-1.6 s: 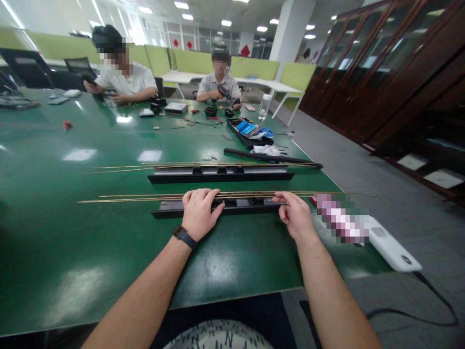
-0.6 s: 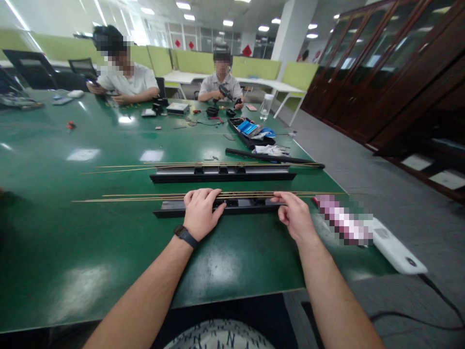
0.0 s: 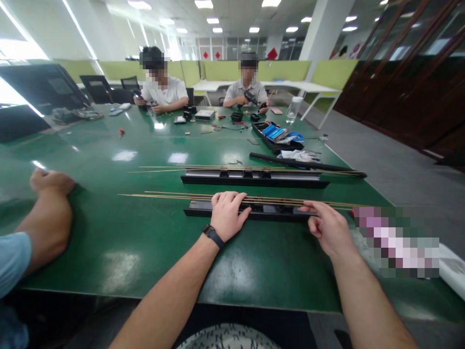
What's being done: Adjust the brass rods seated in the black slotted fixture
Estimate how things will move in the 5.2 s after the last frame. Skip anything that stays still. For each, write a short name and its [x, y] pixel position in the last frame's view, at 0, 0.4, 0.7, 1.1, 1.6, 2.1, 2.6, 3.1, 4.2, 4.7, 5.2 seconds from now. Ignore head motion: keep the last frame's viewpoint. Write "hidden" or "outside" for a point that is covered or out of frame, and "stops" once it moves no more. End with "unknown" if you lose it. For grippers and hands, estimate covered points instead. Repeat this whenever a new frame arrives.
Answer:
thin brass rod: [241, 202] [236, 202] [231, 202] [224, 203] [215, 201] [208, 201] [206, 201] [205, 201] [203, 201] [200, 200] [198, 199]

